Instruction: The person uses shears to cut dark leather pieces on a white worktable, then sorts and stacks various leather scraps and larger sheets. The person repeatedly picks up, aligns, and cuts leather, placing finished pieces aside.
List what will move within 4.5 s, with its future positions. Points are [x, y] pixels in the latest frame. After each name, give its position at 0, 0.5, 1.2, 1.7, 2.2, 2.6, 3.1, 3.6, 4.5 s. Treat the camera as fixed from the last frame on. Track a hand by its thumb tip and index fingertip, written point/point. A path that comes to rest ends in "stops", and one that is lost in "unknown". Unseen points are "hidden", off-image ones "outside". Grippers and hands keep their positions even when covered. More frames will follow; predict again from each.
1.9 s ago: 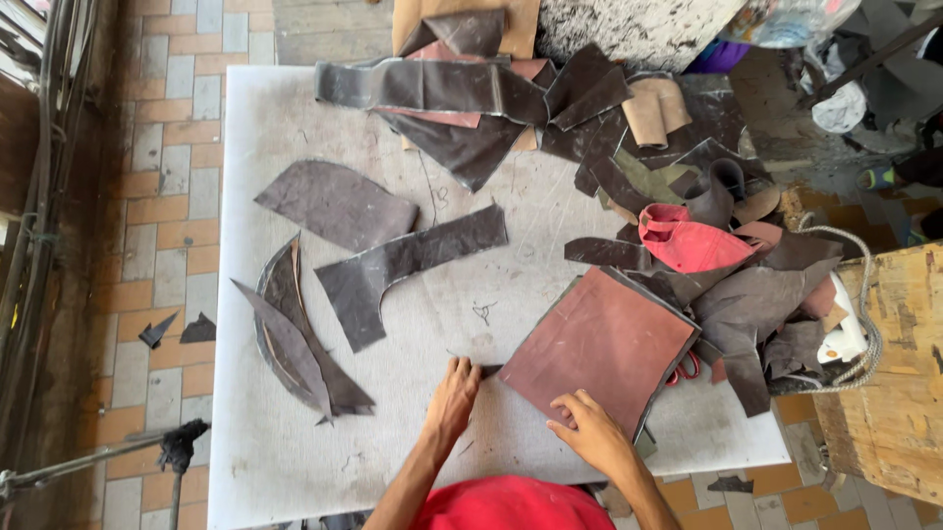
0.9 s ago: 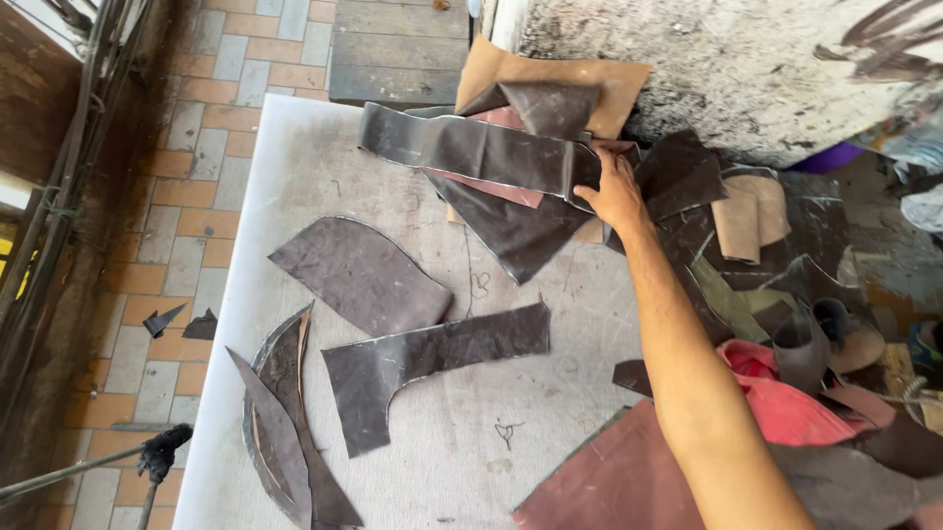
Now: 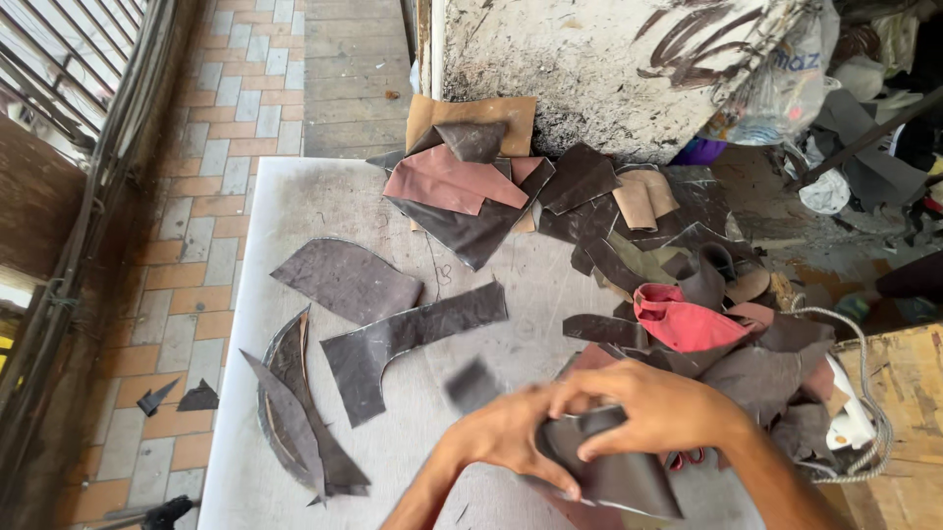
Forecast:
long dark leather strip: [597, 459] [575, 498] [544, 507] [542, 515] [543, 498] stops
dark leather panel with pink back: [460, 199] [460, 199] [460, 199] [460, 184] [520, 312] [585, 528] [513, 405] [494, 371] [488, 391]
left hand: [559, 488]/[564, 414] [402, 516]/[390, 495] [382, 511]/outside [388, 524]/outside [436, 468]/[389, 415] outside/[476, 502] [355, 376]/[359, 365] [370, 452]/[373, 439] [405, 523]/[378, 496]
right hand: [588, 454]/[565, 410] [694, 473]/[679, 436] [484, 303]/[496, 280] [473, 256]/[482, 254] [569, 322]/[576, 310] [621, 455]/[621, 438] [705, 304]/[710, 302] [671, 437]/[665, 427] [522, 251]/[525, 237]

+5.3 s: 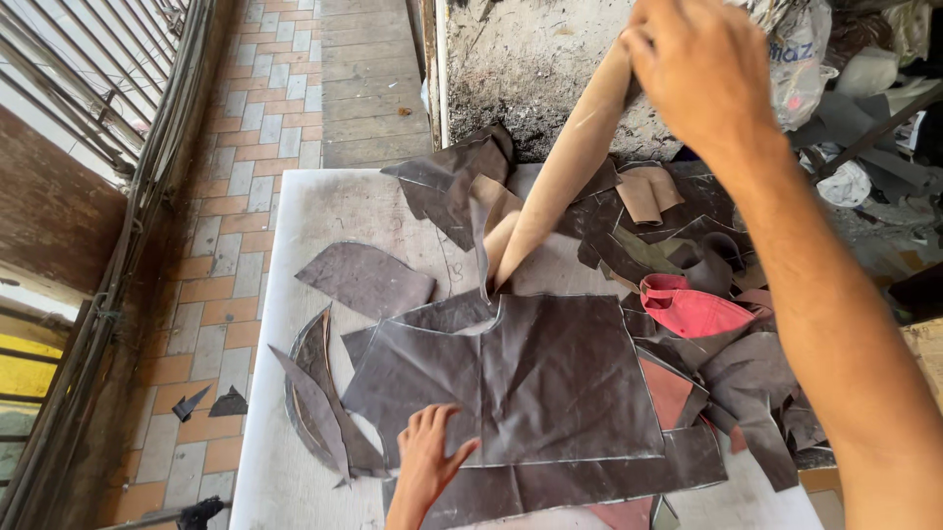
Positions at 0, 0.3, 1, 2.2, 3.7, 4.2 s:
large tan leather panel: [567, 162] [589, 206] [654, 388] [494, 384] [503, 388] [498, 368]
left hand: [476, 443]/[457, 408] [573, 414]/[524, 343] [418, 374]/[414, 364] [388, 460]/[391, 447] [376, 478]/[380, 467] [394, 476]/[381, 461]
right hand: [630, 39]/[651, 37] [721, 49]/[740, 43] [710, 161]/[699, 149] [650, 447]/[646, 435] [655, 418]/[659, 405] [645, 373]/[637, 350]

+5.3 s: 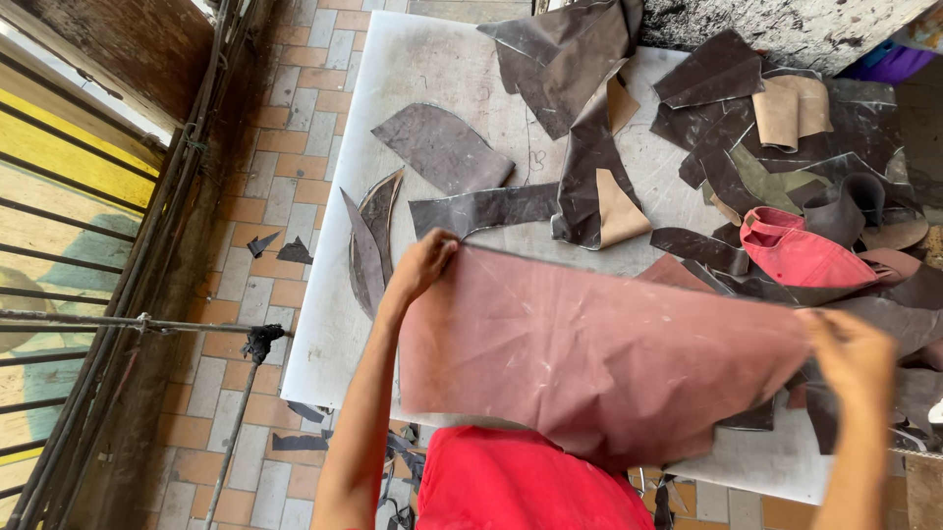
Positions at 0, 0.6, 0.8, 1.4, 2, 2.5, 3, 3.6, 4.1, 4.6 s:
dark leather panel with pink back: [589, 350] [586, 361] [582, 361] [550, 333] [557, 324] stops
left hand: [456, 240]/[452, 236] [432, 308]/[428, 296] [430, 304]/[425, 295] [408, 279]/[403, 272] [407, 288]/[401, 279] stops
right hand: [806, 314]/[809, 319] [742, 331]/[756, 317] [740, 326]/[750, 315] [710, 283]/[724, 273] [713, 264]/[727, 256] [710, 260]/[721, 251] [710, 264]/[722, 255] [705, 262]/[718, 253] [709, 263]/[724, 257] [712, 260]/[727, 254]

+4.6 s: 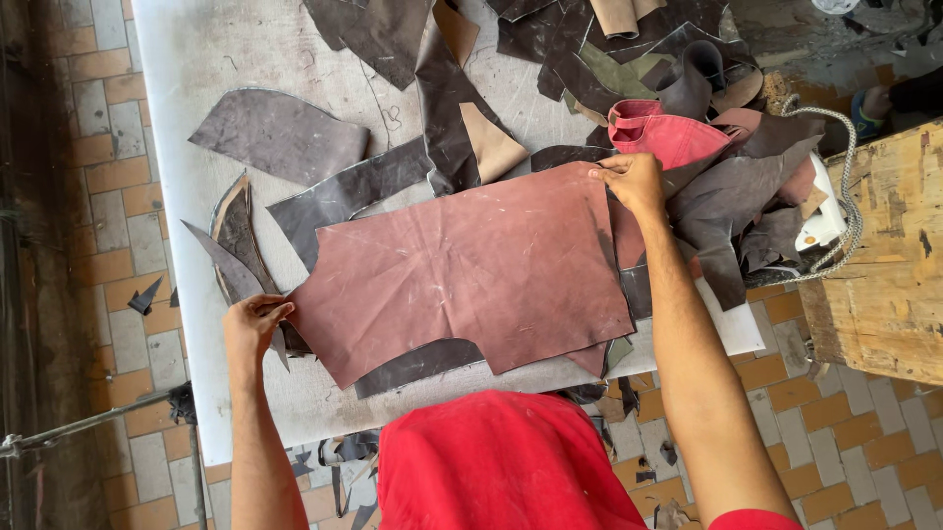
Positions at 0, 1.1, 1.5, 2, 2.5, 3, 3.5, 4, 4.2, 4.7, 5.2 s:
long dark leather strip: [424, 364] [424, 364] [424, 364] [424, 364] [424, 364] [424, 364] [514, 330] [510, 215] [537, 91] stops
dark leather panel with pink back: [464, 275] [467, 276] [465, 276] [425, 283] [292, 302] [289, 276] [298, 273] [209, 285] [244, 257] [475, 209] [493, 232]
large tan leather panel: hidden hidden hidden hidden [379, 298] [367, 289] [368, 287] [284, 296] [300, 264] [540, 294] [568, 295]
left hand: [294, 299]/[286, 291] [296, 292]/[288, 291] [306, 293]/[294, 294] [307, 296]/[298, 304] [317, 301]/[311, 319] [313, 290]/[300, 290] [317, 292]/[301, 293] [243, 305]/[222, 308] [295, 297]/[279, 293] [520, 242]/[510, 219] [499, 261]/[484, 235]
right hand: [584, 165]/[596, 155] [583, 170]/[595, 157] [579, 214]/[598, 179] [511, 240]/[515, 201] [490, 265]/[502, 239] [570, 321]/[573, 285] [538, 322]/[542, 307] [530, 161]/[533, 138] [561, 92]/[609, 49] [581, 288]/[571, 278] [604, 321]/[638, 310]

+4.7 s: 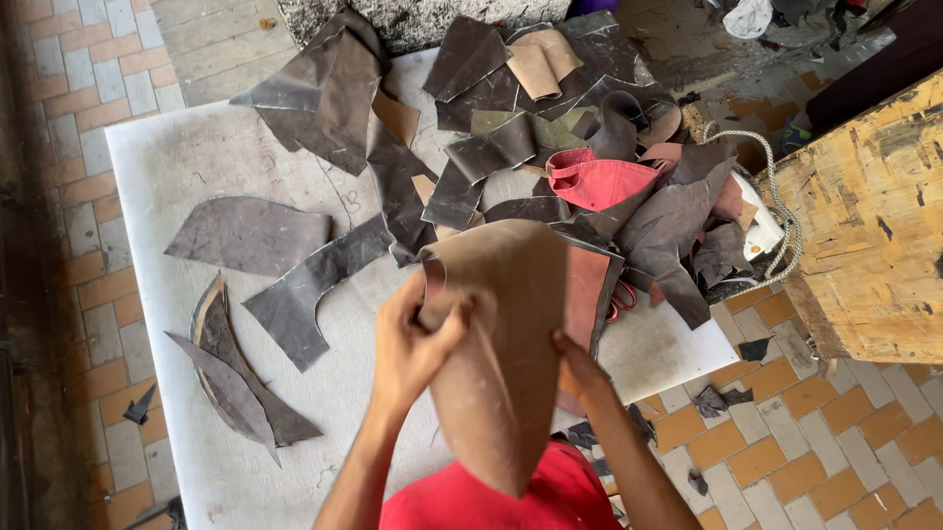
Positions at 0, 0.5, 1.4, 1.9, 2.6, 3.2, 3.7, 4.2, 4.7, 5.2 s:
dark leather panel with pink back: [432, 275] [462, 289] hidden hidden hidden hidden hidden hidden hidden hidden
large tan leather panel: [501, 346] [536, 338] [548, 333] stops
pointed dark leather piece: [398, 188] [398, 188] [398, 188] [431, 254] [496, 328] [434, 362] [432, 380] [428, 396] [431, 357] [431, 357]
curved dark brown leather piece: [324, 100] [324, 100] [324, 100] [324, 100] [324, 100] [324, 100] [324, 100] [325, 108] [323, 184] [381, 318]
left hand: [462, 306]/[450, 286] [470, 317]/[452, 295] [420, 418]/[392, 374] [441, 338]/[370, 277] [466, 404]/[475, 382] [350, 431]/[324, 424] [347, 459]/[335, 457] [359, 481]/[347, 480] [342, 413]/[332, 440] [356, 371]/[341, 349]
right hand: [551, 330]/[543, 321] [582, 357]/[614, 341] [465, 274]/[449, 250] [479, 298]/[487, 275] [519, 259]/[547, 237] [585, 360]/[564, 342] [462, 220]/[464, 204] [366, 185]/[372, 174] [465, 276]/[464, 263] [451, 441]/[448, 424]

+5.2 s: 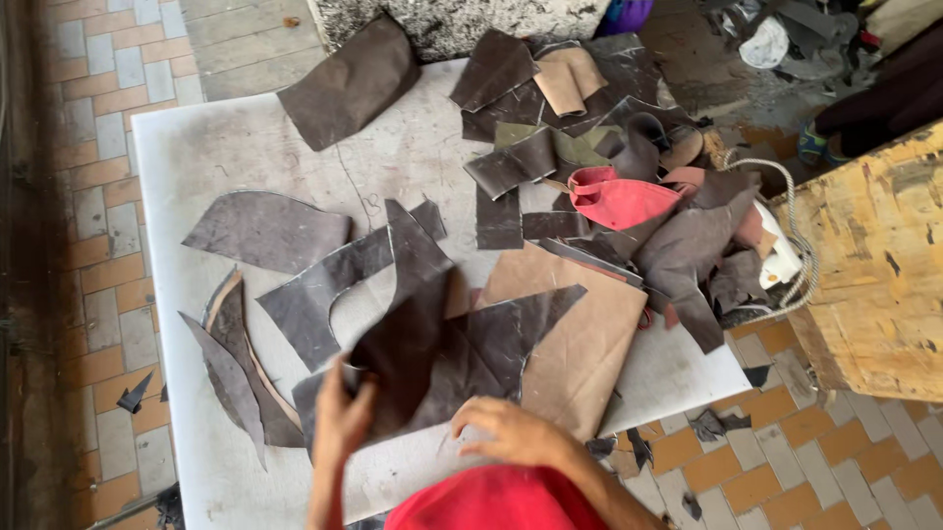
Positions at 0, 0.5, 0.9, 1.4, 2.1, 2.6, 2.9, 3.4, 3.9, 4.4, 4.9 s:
pointed dark leather piece: [479, 350] [479, 350] [479, 350] [479, 350] [479, 350] [479, 350] [479, 350] [447, 367] [445, 373] [443, 378] [440, 379]
curved dark brown leather piece: [401, 324] [350, 301] [337, 332] [333, 368] stops
red-handled shears: hidden hidden hidden [655, 336] [686, 340] [745, 275] [662, 241] [584, 267] [562, 271] [537, 287] [529, 288]
left hand: [368, 376]/[353, 352] [360, 407]/[370, 375] [415, 422]/[403, 395] [436, 431]/[422, 395] [498, 390]/[486, 369] [528, 337]/[519, 309] [527, 327]/[522, 308] [542, 318]/[525, 303] [522, 322]/[515, 305] [518, 329]/[511, 317] [518, 328]/[502, 312]
right hand: [462, 454]/[459, 436] [646, 324]/[651, 309] [630, 314]/[636, 295] [647, 349]/[660, 325] [688, 358]/[702, 364] [784, 311]/[780, 298] [691, 273]/[695, 268] [615, 291]/[630, 272] [596, 281]/[608, 279] [564, 293]/[577, 289] [551, 298]/[563, 288]

